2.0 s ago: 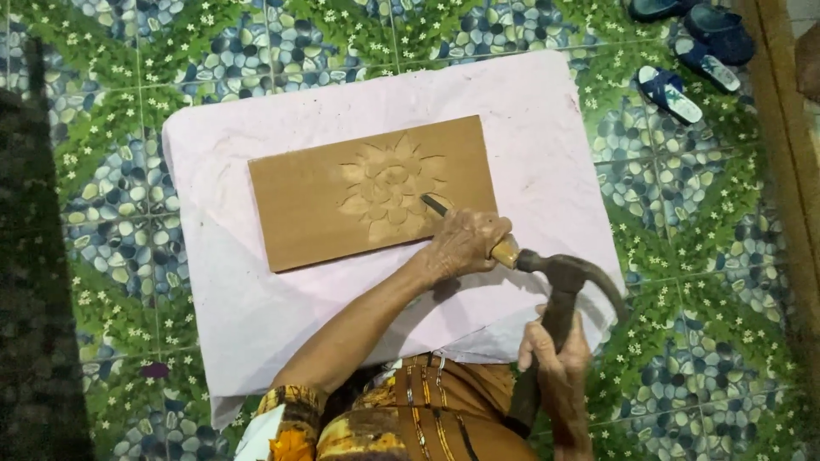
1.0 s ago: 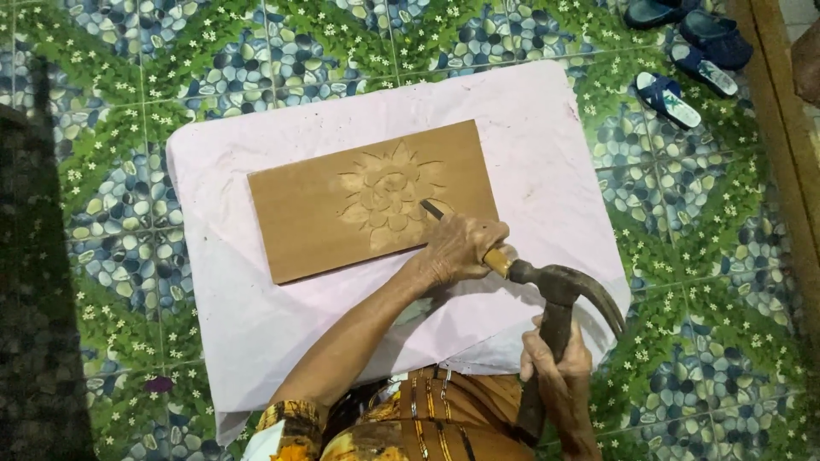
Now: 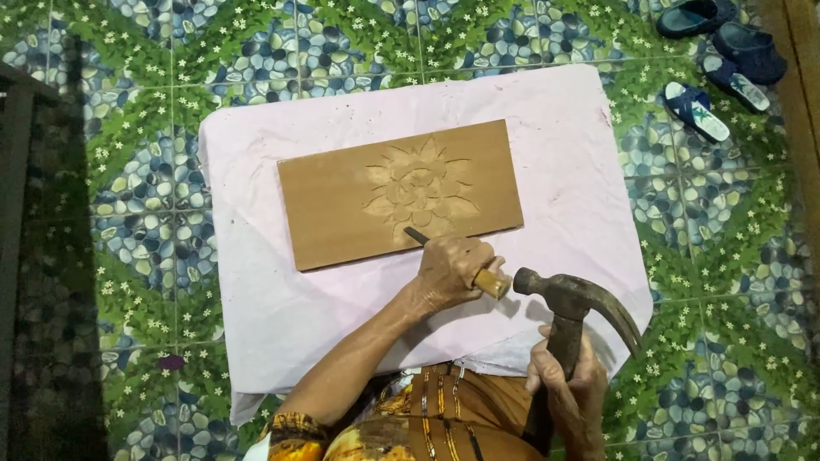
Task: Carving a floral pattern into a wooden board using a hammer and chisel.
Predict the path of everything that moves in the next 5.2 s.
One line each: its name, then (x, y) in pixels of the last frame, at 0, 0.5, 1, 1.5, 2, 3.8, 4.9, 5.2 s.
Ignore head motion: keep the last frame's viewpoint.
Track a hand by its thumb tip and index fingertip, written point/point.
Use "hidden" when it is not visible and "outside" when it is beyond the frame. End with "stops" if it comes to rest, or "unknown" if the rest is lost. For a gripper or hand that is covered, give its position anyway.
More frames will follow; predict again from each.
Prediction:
claw hammer with dark handle: (566, 329) (568, 341) (532, 342) (555, 354) (533, 345) (519, 359) (544, 335) (541, 332)
chisel with wooden handle: (459, 262) (456, 260) (446, 257) (449, 262) (444, 259) (432, 269) (442, 256) (444, 253)
left hand: (504, 258)/(480, 270) (497, 255)/(475, 268) (489, 255)/(468, 267) (487, 256)/(468, 272) (482, 252)/(463, 270) (472, 260)/(453, 279) (484, 244)/(466, 263) (482, 240)/(465, 257)
right hand: (539, 351)/(543, 330) (539, 355)/(538, 341) (511, 358)/(513, 350) (530, 369)/(521, 376) (503, 361)/(511, 356) (499, 365)/(507, 360) (510, 347)/(518, 343) (510, 346)/(518, 345)

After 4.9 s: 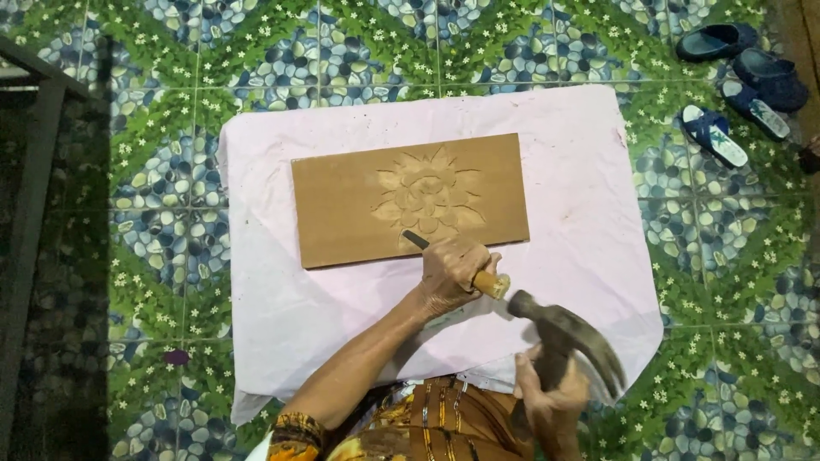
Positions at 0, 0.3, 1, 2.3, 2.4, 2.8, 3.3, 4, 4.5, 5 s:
claw hammer with dark handle: (556, 348) (553, 345) (556, 336) (533, 333) (558, 338) (579, 336) (545, 331) (565, 328) (550, 321) (564, 315)
chisel with wooden handle: (456, 262) (458, 259) (458, 257) (461, 258) (462, 259) (457, 255) (458, 253) (460, 252) stops
left hand: (498, 253)/(480, 271) (496, 248)/(479, 265) (502, 245)/(482, 263) (518, 255)/(490, 262) (516, 254)/(489, 263) (504, 243)/(485, 258) (517, 256)/(488, 258) (506, 238)/(486, 250) (495, 231)/(479, 246) (516, 240)/(486, 247)
right hand: (521, 358)/(528, 355) (520, 357)/(528, 357) (525, 353)/(531, 347) (511, 356)/(515, 342) (524, 353)/(532, 341) (536, 350)/(542, 344) (519, 349)/(523, 346) (531, 344)/(536, 338) (522, 339)/(528, 330) (530, 333)/(535, 326)

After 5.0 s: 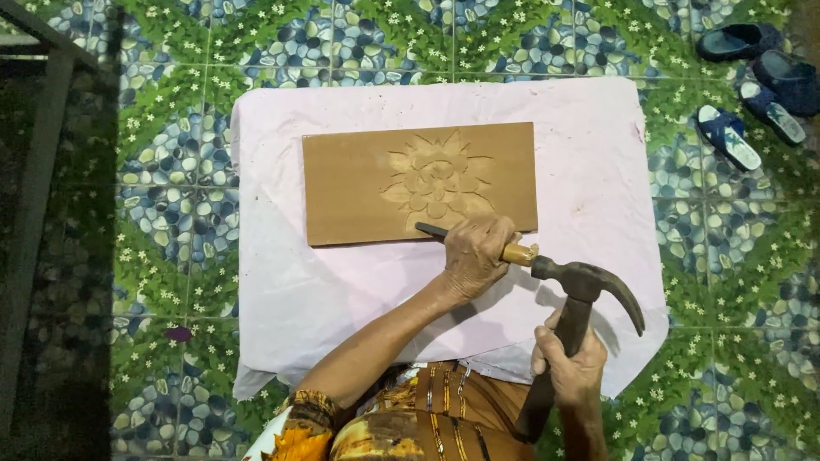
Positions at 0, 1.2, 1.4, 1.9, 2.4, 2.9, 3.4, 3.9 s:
claw hammer with dark handle: (575, 318) (576, 310) (609, 306) (571, 305) (597, 307) (570, 307) (595, 311) (570, 315)
left hand: (532, 240)/(502, 246) (536, 225)/(513, 234) (535, 224)/(511, 234) (519, 221)/(505, 230) (528, 233)/(501, 239) (519, 231)/(498, 239) (519, 240)/(499, 248) (517, 243)/(499, 250)
right hand: (540, 334)/(545, 327) (548, 324)/(553, 315) (565, 319)/(571, 313) (542, 321)/(548, 315) (555, 324)/(564, 316) (540, 326)/(547, 319) (555, 330)/(562, 325) (543, 332)/(550, 327)

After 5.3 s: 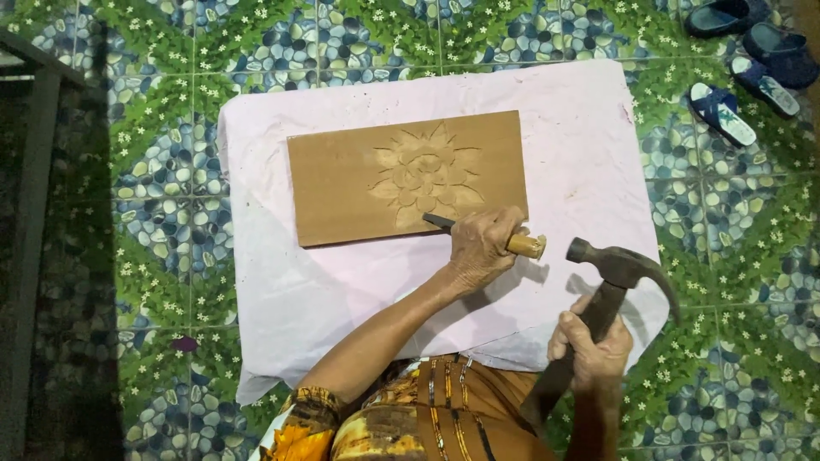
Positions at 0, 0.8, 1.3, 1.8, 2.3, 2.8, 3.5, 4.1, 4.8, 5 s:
claw hammer with dark handle: (606, 302) (568, 289) (595, 291) (556, 296) (575, 292) (628, 306) (586, 300) (594, 289) (620, 278) (601, 266)
chisel with wooden handle: (483, 234) (468, 228) (467, 230) (457, 231) (453, 231) (487, 241) (488, 232) (488, 223) (487, 211) (488, 209)
left hand: (523, 232)/(515, 230) (523, 223)/(500, 228) (525, 237)/(493, 235) (502, 228)/(488, 233) (500, 235)/(480, 236) (539, 244)/(515, 246) (535, 227)/(518, 230) (532, 217)/(515, 220) (537, 204)/(516, 206) (527, 199)/(517, 202)
right hand: (565, 318)/(574, 309) (538, 307)/(543, 300) (550, 311)/(558, 304) (530, 313)/(535, 306) (537, 312)/(542, 308) (584, 321)/(592, 313) (555, 317)/(562, 309) (569, 303)/(575, 299) (577, 292)/(585, 289) (570, 278)/(578, 277)

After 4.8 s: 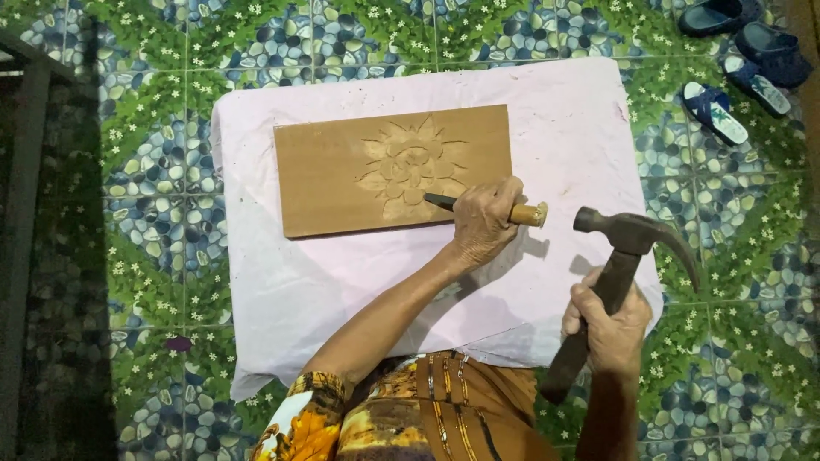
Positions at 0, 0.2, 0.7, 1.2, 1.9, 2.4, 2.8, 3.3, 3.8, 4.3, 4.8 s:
claw hammer with dark handle: (618, 274) (599, 263) (608, 261) (644, 282) (606, 288) (619, 293) (625, 291) (582, 296) (600, 291) (557, 292) (580, 294)
chisel with wooden handle: (486, 207) (487, 206) (487, 205) (507, 227) (501, 227) (497, 227) (493, 226) (484, 227) (475, 230) (467, 227) (474, 230)
left hand: (536, 201)/(515, 202) (526, 195)/(516, 198) (525, 193)/(515, 196) (553, 223)/(539, 222) (553, 222)/(534, 225) (535, 228)/(527, 225) (532, 225)/(522, 226) (515, 230)/(512, 231) (523, 241)/(501, 243) (496, 240)/(496, 235) (513, 238)/(500, 240)
right hand: (576, 288)/(583, 285) (568, 275)/(576, 273) (571, 276)/(580, 273) (601, 296)/(612, 288) (574, 306)/(582, 298) (578, 310)/(586, 304) (577, 306)/(585, 300) (553, 314)/(559, 306) (558, 312)/(564, 306) (532, 313)/(538, 304) (548, 311)/(554, 305)

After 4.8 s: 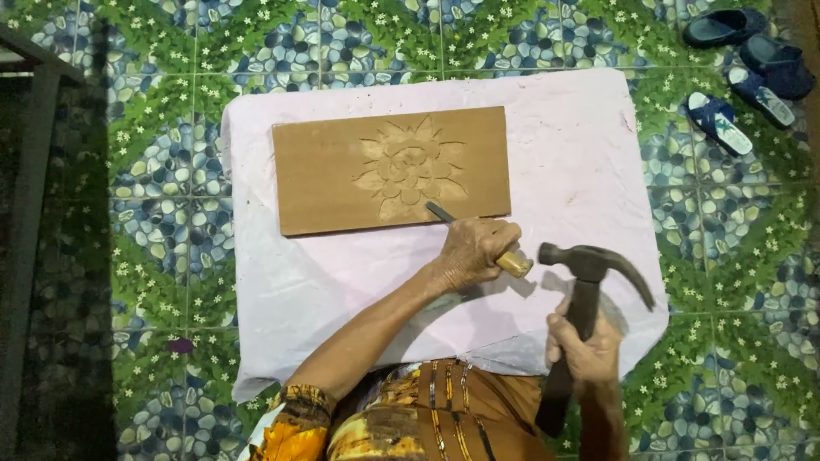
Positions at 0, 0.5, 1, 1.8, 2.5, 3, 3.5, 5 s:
claw hammer with dark handle: (584, 302) (597, 302) (567, 312) (557, 306) (556, 314) (549, 328) (518, 330) (562, 269)
chisel with wooden handle: (478, 237) (485, 246) (474, 246) (466, 240) (458, 244) (454, 251) (444, 246) (447, 283)
left hand: (517, 246)/(504, 247) (527, 257)/(508, 257) (519, 256)/(503, 257) (499, 254)/(491, 248) (489, 262)/(481, 257) (480, 269)/(475, 267) (470, 263)/(465, 265) (462, 308)/(470, 294)
right hand: (551, 320)/(557, 313) (557, 321)/(565, 313) (541, 332)/(547, 323) (529, 321)/(536, 311) (527, 330)/(532, 323) (518, 342)/(522, 336) (498, 335)/(503, 327) (541, 272)/(571, 262)

